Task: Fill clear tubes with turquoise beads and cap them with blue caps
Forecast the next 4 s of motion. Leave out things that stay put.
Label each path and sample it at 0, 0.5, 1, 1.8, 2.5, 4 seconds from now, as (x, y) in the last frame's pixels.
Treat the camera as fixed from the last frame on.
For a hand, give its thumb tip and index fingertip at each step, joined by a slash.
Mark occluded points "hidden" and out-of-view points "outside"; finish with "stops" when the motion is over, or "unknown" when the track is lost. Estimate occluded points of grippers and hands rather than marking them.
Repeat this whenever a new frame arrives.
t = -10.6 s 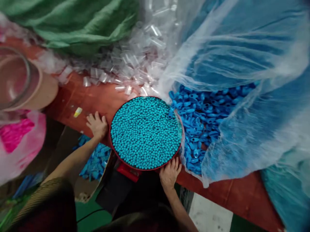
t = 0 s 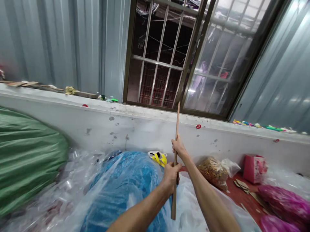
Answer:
long wooden stick: (176, 160) (168, 161) (152, 162) (137, 161) (127, 161) (139, 160)
brown-framed sliding window pane: (223, 53) (198, 66) (170, 62) (160, 59) (152, 63) (142, 92)
left hand: (183, 163)/(181, 167) (174, 168)/(173, 170) (157, 167)/(156, 169) (140, 166)/(140, 166) (130, 164)/(131, 164) (142, 195)/(142, 193)

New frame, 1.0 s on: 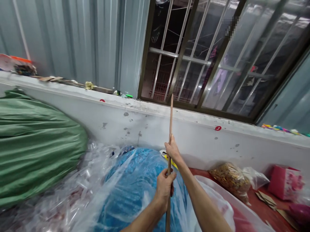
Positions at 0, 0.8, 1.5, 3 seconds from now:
long wooden stick: (170, 162) (154, 160) (143, 159) (157, 159)
brown-framed sliding window pane: (204, 49) (191, 46) (182, 51) (166, 86)
left hand: (177, 169)/(174, 170) (159, 166)/(157, 165) (149, 163)/(147, 161) (163, 198)/(161, 194)

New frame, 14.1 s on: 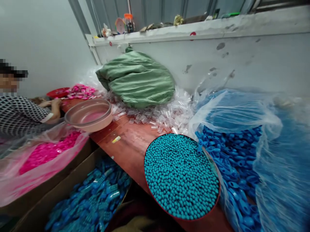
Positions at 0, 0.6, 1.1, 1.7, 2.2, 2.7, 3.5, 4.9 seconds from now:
bunch of clear plastic tubes: hidden hidden (169, 116) (183, 126) (188, 134) (182, 142) (178, 141) (178, 141)
single clear plastic tube: hidden hidden hidden hidden hidden hidden (178, 157) (165, 151)

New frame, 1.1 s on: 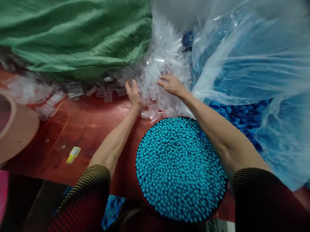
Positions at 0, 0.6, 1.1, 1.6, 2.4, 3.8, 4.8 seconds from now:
bunch of clear plastic tubes: (152, 87) (182, 108) (189, 119) (183, 133) (177, 133) stops
single clear plastic tube: hidden hidden hidden hidden (186, 163) (163, 156) (176, 162)
left hand: (135, 83)/(132, 78) (185, 109)/(179, 91) (181, 120)/(179, 107) (179, 135)/(178, 121) (188, 166)/(186, 160) (167, 160)/(168, 151) (177, 170)/(175, 158)
right hand: (157, 82)/(159, 81) (186, 106)/(182, 99) (207, 123)/(201, 111) (192, 142)/(189, 133) (190, 167)/(181, 156) (192, 168)/(190, 154) (182, 166)/(177, 162)

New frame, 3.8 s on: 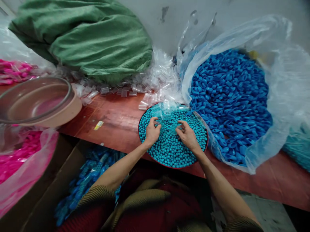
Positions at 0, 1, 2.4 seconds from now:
single clear plastic tube: (156, 123) (166, 129) hidden
left hand: (160, 126)/(160, 120) (167, 135)/(166, 128) (165, 137)/(166, 127)
right hand: (177, 129)/(176, 121) (170, 130)/(167, 128) (156, 114)/(154, 114)

